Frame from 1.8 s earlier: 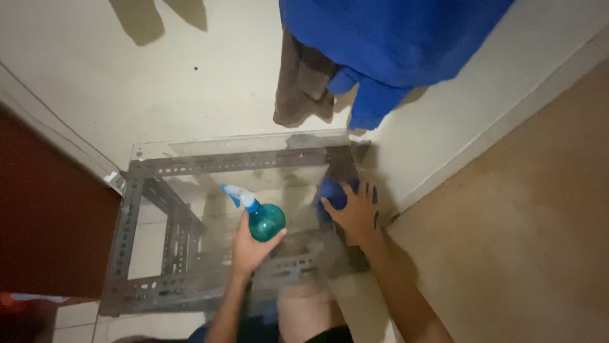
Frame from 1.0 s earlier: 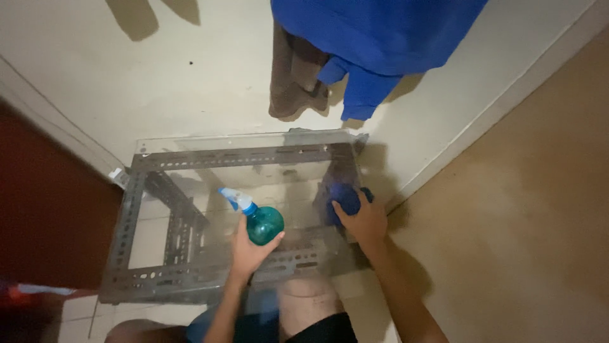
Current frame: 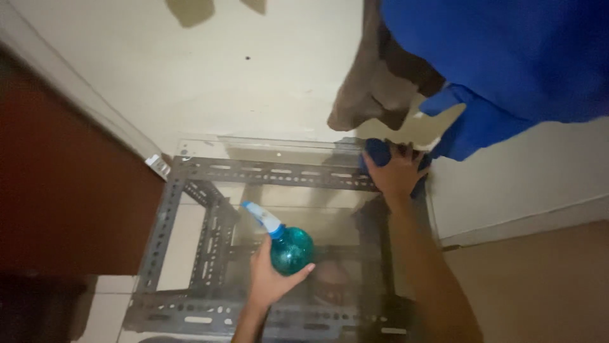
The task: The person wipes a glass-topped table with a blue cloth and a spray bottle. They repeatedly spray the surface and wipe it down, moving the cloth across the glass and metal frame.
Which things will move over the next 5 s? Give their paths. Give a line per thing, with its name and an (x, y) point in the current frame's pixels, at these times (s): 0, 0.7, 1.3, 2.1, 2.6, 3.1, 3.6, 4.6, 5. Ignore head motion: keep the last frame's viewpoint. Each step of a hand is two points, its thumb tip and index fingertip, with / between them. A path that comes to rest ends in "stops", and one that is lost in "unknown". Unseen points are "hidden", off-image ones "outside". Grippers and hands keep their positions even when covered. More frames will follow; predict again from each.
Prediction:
green spray bottle: (286, 244) (274, 238) (261, 235) (251, 232) (245, 238) (244, 236) (257, 270) (291, 283) (361, 269)
blue cleaning cloth: (390, 158) (345, 263) (344, 172) (316, 252) (313, 200) (308, 154) (284, 245) (284, 245) (290, 249)
left hand: (310, 265)/(283, 228) (297, 256)/(267, 218) (285, 253)/(258, 222) (274, 249)/(237, 218) (268, 257)/(225, 228) (267, 253)/(230, 224) (282, 298)/(245, 255) (253, 325)/(235, 307) (312, 289)/(294, 256)
right hand: (364, 154)/(389, 140) (311, 284)/(337, 240) (310, 177)/(335, 157) (285, 271)/(309, 231) (275, 214)/(300, 178) (279, 163)/(302, 138) (284, 280)/(290, 234) (280, 235)/(277, 250) (369, 233)/(377, 220)

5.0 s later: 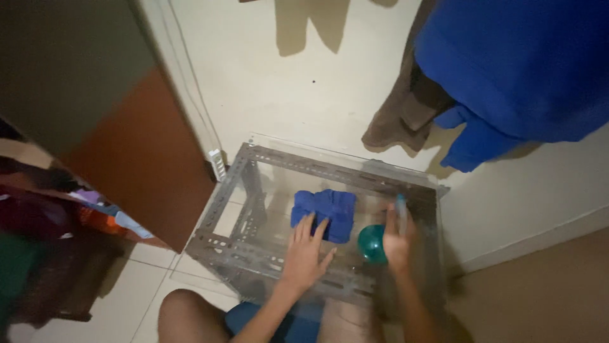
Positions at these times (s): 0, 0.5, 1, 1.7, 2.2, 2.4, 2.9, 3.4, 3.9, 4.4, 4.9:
green spray bottle: (378, 240) (382, 234) (360, 178) (358, 182) (324, 169) (323, 168) (316, 166) (310, 166) stops
blue cleaning cloth: (324, 214) (328, 204) (324, 158) (287, 209) (276, 221) (274, 194) (264, 153) (252, 208) (251, 207) (250, 197) (250, 196)
left hand: (336, 248)/(327, 219) (347, 223)/(341, 196) (344, 170)/(333, 152) (304, 229)/(293, 208) (308, 232)/(277, 198) (298, 206)/(272, 169) (282, 162)/(262, 135) (272, 225)/(256, 200) (275, 223)/(255, 196) (274, 207)/(254, 185) (273, 208)/(254, 185)
right hand: (387, 213)/(395, 202) (363, 235)/(396, 221) (345, 174)/(363, 168) (354, 177)/(364, 176) (325, 162)/(326, 159) (321, 158)/(325, 162) (308, 159)/(318, 158) (308, 161)/(309, 156) (305, 158)/(309, 167) (304, 160)/(307, 162) (301, 160)/(305, 163)

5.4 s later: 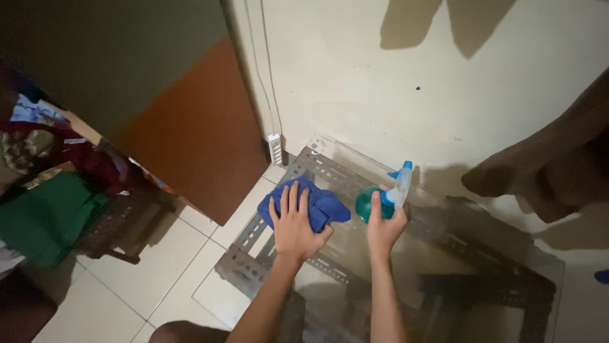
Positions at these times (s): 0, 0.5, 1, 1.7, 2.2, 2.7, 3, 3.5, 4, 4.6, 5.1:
green spray bottle: (380, 202) (380, 199) (385, 201) (361, 260) (360, 259) (358, 258) (358, 260) (357, 261) (355, 265) (353, 263) (358, 258)
blue cleaning cloth: (304, 206) (316, 159) (314, 172) (273, 303) (280, 247) (282, 227) (266, 270) (265, 269) (272, 225) (253, 311) (250, 260)
left hand: (328, 228)/(309, 191) (344, 172)/(322, 142) (340, 188)/(322, 165) (301, 335)/(283, 298) (311, 270)/(290, 236) (309, 245)/(292, 221) (294, 297)/(276, 267) (299, 292)/(276, 252) (308, 235)/(280, 207) (285, 340)/(264, 300) (282, 274)/(259, 244)
right hand: (376, 194)/(380, 189) (379, 192)/(381, 186) (386, 194)/(389, 187) (369, 252)/(366, 240) (366, 253)/(362, 242) (366, 249)/(360, 241) (367, 252)/(361, 244) (368, 253)/(361, 244) (362, 251)/(356, 260) (364, 253)/(357, 251) (370, 251)/(370, 249)

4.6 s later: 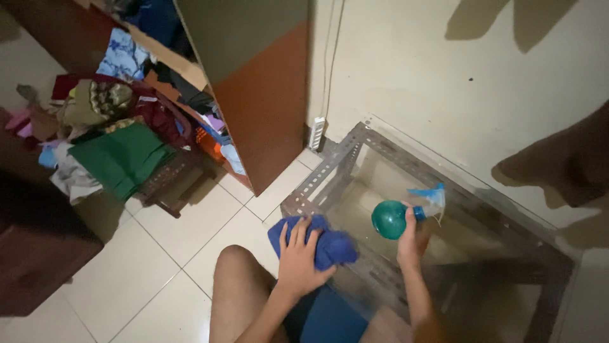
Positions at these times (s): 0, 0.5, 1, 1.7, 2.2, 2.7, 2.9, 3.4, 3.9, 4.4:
blue cleaning cloth: (311, 242) (308, 205) (308, 195) (306, 207) (310, 184) (308, 234) (310, 228) (321, 190) (319, 208) (318, 205)
left hand: (336, 269)/(322, 234) (335, 220)/(317, 193) (332, 209)/(314, 189) (335, 215)/(313, 194) (338, 192)/(315, 175) (336, 255)/(318, 226) (340, 244)/(322, 217) (352, 198)/(330, 181) (345, 228)/(328, 204) (342, 226)/(328, 201)
right hand: (411, 208)/(402, 209) (412, 212)/(411, 212) (411, 206)/(403, 207) (415, 212)/(415, 211) (411, 206)/(409, 205) (410, 212)/(399, 205) (410, 210)/(400, 207) (411, 209)/(401, 207) (410, 209)/(398, 213) (406, 207)/(398, 215)

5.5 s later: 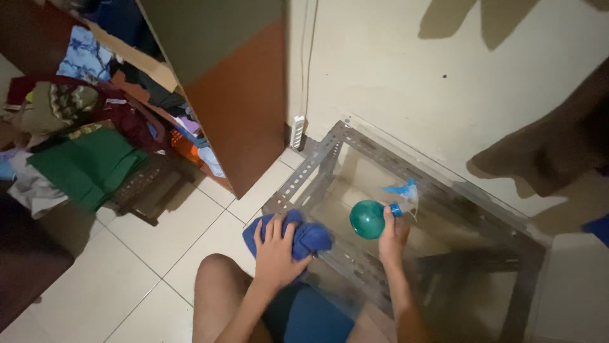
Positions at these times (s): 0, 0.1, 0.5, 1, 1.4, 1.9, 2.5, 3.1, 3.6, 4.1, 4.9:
blue cleaning cloth: (286, 237) (286, 224) (291, 186) (287, 214) (290, 235) (308, 177) (302, 207) (300, 212) (307, 186) (301, 239) (322, 187)
left hand: (313, 255)/(297, 226) (312, 244)/(297, 214) (317, 197)/(297, 175) (312, 235)/(297, 205) (320, 251)/(301, 222) (337, 187)/(316, 163) (327, 227)/(317, 200) (326, 227)/(313, 201) (334, 196)/(317, 177) (329, 259)/(315, 231) (351, 196)/(335, 176)
right hand: (389, 208)/(378, 204) (388, 204)/(379, 213) (386, 201)/(378, 214) (387, 207)/(381, 219) (388, 208)/(386, 228) (383, 203)/(377, 215) (384, 209)/(380, 225) (382, 207)/(379, 223) (382, 206)/(378, 221) (383, 207)/(375, 221) (390, 210)/(380, 207)

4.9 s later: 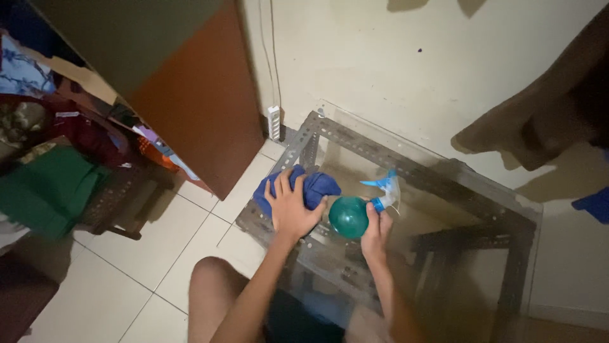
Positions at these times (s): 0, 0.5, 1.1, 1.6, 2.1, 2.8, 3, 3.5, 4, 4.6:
green spray bottle: (358, 213) (280, 271) (252, 272) (266, 204) (273, 217) (274, 210) (278, 212) (278, 209) (278, 215) (316, 243)
blue cleaning cloth: (296, 191) (292, 199) (291, 202) (313, 254) (360, 147) (366, 275) (440, 284) (312, 252) (432, 318) (415, 318)
left hand: (326, 198)/(308, 177) (298, 297)/(272, 256) (261, 283)/(247, 254) (264, 207)/(247, 189) (269, 218)/(247, 206) (271, 205)/(257, 191) (275, 206)/(262, 192) (275, 204)/(259, 193) (279, 211)/(263, 194) (317, 244)/(299, 221)
right hand: (371, 205)/(360, 202) (282, 253)/(285, 226) (278, 212)/(288, 180) (287, 268)/(315, 231) (346, 146)/(363, 129) (356, 282)/(367, 259) (433, 290)/(455, 276) (279, 262)/(302, 235) (425, 328)/(450, 313) (397, 317)/(433, 311)

